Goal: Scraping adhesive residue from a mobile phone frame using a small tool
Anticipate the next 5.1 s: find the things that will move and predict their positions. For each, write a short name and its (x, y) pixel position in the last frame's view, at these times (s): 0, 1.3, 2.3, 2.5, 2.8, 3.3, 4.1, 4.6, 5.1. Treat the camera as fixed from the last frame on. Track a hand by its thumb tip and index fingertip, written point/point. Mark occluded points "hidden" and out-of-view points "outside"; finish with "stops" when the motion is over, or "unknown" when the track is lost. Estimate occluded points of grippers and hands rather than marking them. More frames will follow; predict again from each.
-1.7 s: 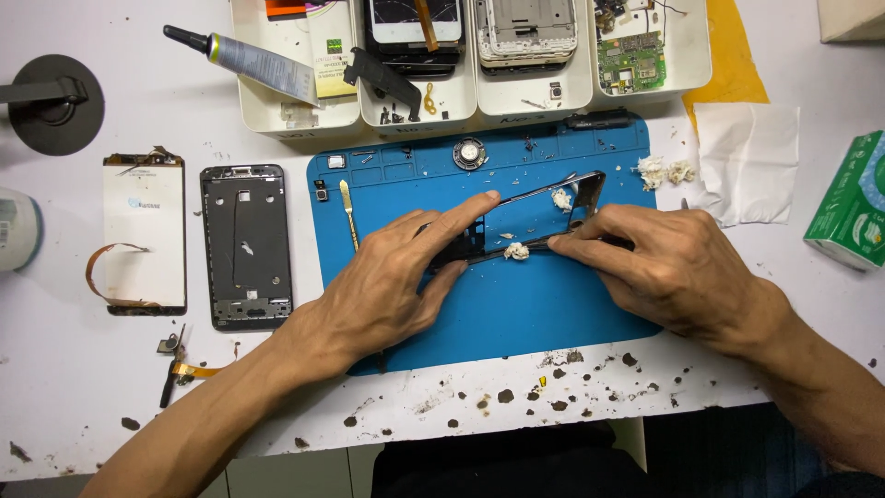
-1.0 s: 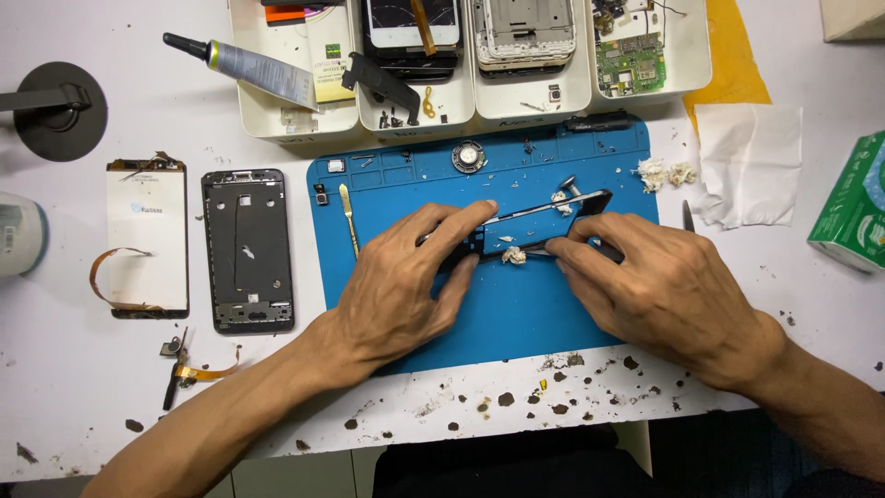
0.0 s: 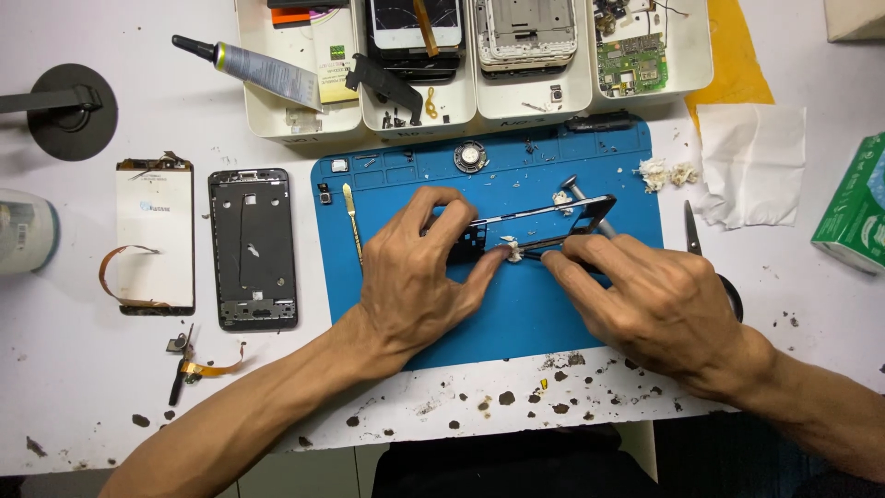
left hand: (505, 243)/(472, 223) (470, 260)/(471, 226) (470, 260)/(466, 229) (470, 260)/(466, 229) (470, 259)/(466, 228) (470, 260)/(466, 227) (509, 241)/(468, 222) (499, 246)/(472, 221) (496, 248)/(471, 220)
right hand: (561, 258)/(553, 254) (585, 250)/(547, 246) (579, 256)/(542, 248) (572, 256)/(536, 247) (570, 254)/(533, 246) (581, 255)/(546, 246) (581, 266)/(554, 242) (570, 257)/(551, 237) (577, 255)/(552, 252)

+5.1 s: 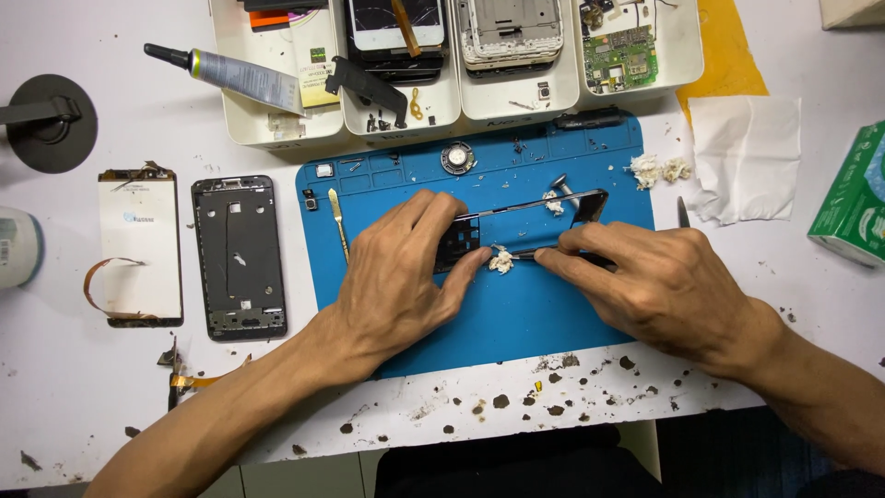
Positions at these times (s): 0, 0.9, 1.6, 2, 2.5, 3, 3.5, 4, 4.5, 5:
left hand: (486, 251)/(460, 223) (464, 259)/(464, 229) (505, 265)/(465, 221) (504, 252)/(462, 227) (507, 253)/(463, 228) (509, 254)/(462, 230) (510, 254)/(460, 231) (470, 263)/(465, 227) (472, 262)/(463, 229) (490, 268)/(470, 218)
right hand: (569, 256)/(544, 254) (576, 251)/(548, 251) (565, 275)/(545, 252) (569, 276)/(565, 250) (564, 278)/(577, 256) (555, 277)/(561, 252) (568, 282)/(534, 249) (582, 257)/(530, 243) (568, 261)/(530, 249) (568, 267)/(540, 250)

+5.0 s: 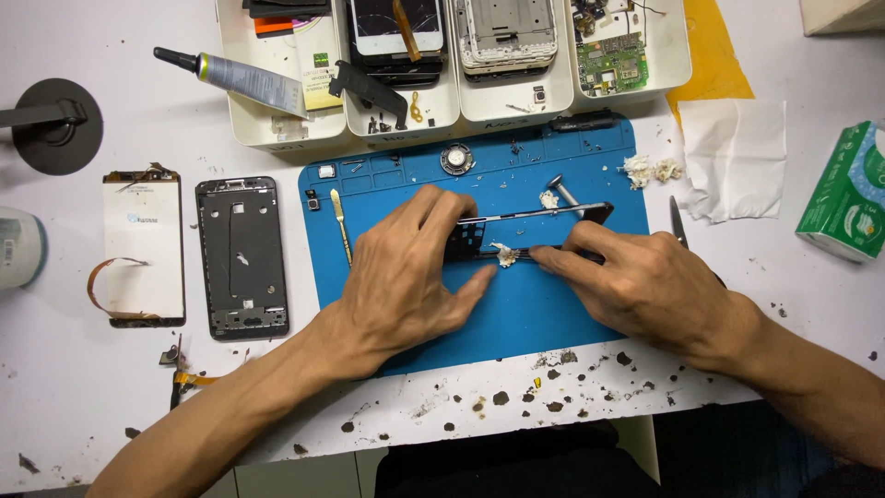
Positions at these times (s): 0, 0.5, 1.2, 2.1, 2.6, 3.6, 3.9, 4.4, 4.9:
left hand: (489, 266)/(469, 216) (499, 245)/(471, 226) (497, 246)/(471, 226) (500, 246)/(472, 227) (478, 259)/(469, 224) (476, 255)/(470, 231) stops
right hand: (564, 265)/(537, 248) (575, 273)/(542, 248) (572, 268)/(546, 248) (556, 274)/(543, 255) (566, 259)/(539, 250) (585, 243)/(551, 246) (579, 250)/(549, 247) (593, 250)/(551, 247) (584, 248)/(542, 246)

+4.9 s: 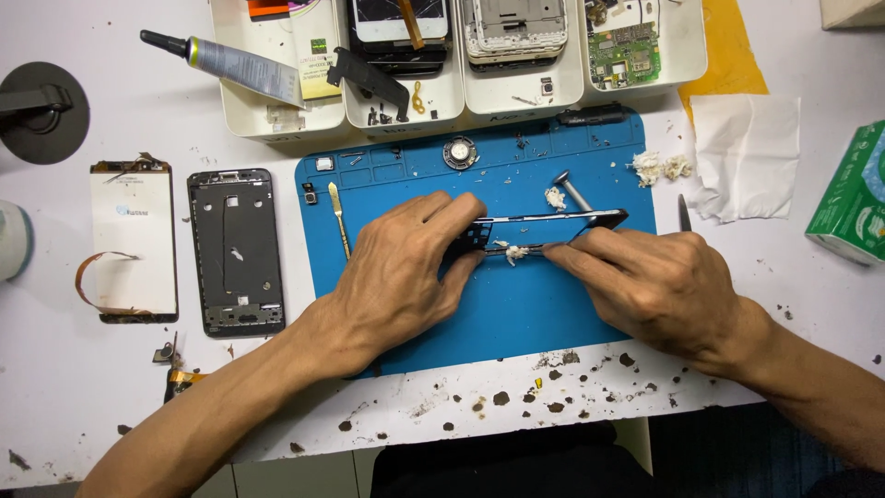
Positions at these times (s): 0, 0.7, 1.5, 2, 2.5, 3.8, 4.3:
left hand: (478, 254)/(473, 231) (478, 255)/(473, 232) (477, 256)/(470, 231) (479, 256)/(472, 231) (478, 255)/(470, 232) (479, 256)/(472, 231) (444, 261)/(497, 194)
right hand: (591, 248)/(548, 244) (593, 248)/(549, 244) (588, 247)/(547, 246) (590, 251)/(556, 247) (589, 252)/(549, 246) (582, 259)/(553, 247) (571, 255)/(548, 248)

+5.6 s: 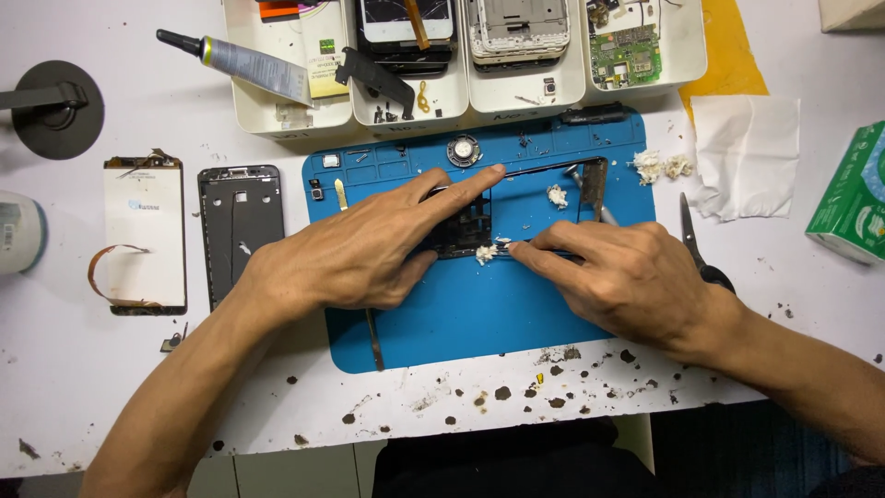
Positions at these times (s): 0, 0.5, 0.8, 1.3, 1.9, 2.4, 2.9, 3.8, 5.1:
black hollow phone frame: (509, 212) (509, 213) (508, 212) (520, 222) (522, 224) (523, 224) (525, 225) (517, 223) (518, 223)
dark metal tweezers: (542, 249) (520, 247) (536, 244) (578, 246) (604, 244) (588, 250) (577, 251) (564, 249) (553, 251)
small white tissue wad: (485, 253) (462, 252) (482, 248) (522, 254) (532, 263) (530, 254) (523, 252) (510, 252) (497, 253)
left hand: (427, 258)/(496, 170) (430, 258)/(499, 171) (429, 260)/(499, 171) (424, 258)/(507, 182) (451, 266)/(506, 184) (454, 265)/(508, 186) (465, 265)/(514, 192) (459, 257)/(503, 192) (459, 258)/(506, 194)
right hand: (543, 251)/(516, 244) (522, 250)/(493, 239) (553, 241)/(510, 235) (582, 252)/(554, 241) (610, 255)/(582, 241) (614, 257)/(581, 250) (600, 247)/(561, 243) (579, 251)/(548, 248) (564, 256)/(534, 249)

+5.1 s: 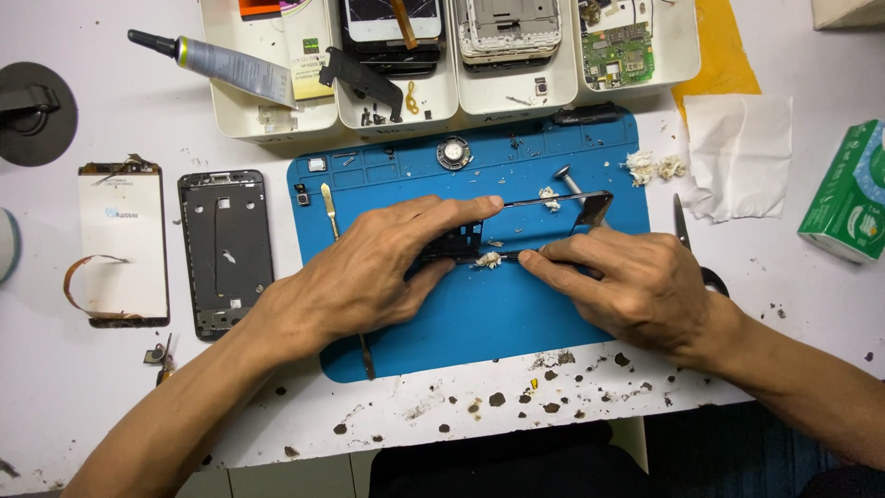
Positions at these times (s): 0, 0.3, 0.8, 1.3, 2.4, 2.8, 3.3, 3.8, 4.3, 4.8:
dark metal tweezers: (545, 257) (545, 257) (553, 258) (559, 256) (565, 258) (562, 254) (561, 254) (556, 255) (553, 258) hidden
small white tissue wad: (488, 260) (487, 260) (496, 260) (502, 262) (513, 263) (510, 259) (508, 259) (505, 258) stops
right hand: (556, 262)/(526, 256) (550, 267)/(525, 257) (571, 255)/(532, 257) (581, 257)/(547, 255) (580, 261)/(546, 257) (577, 260)/(545, 254) (567, 253)/(536, 250) (552, 260)/(525, 256) (560, 258)/(515, 246) (515, 277)/(515, 248)

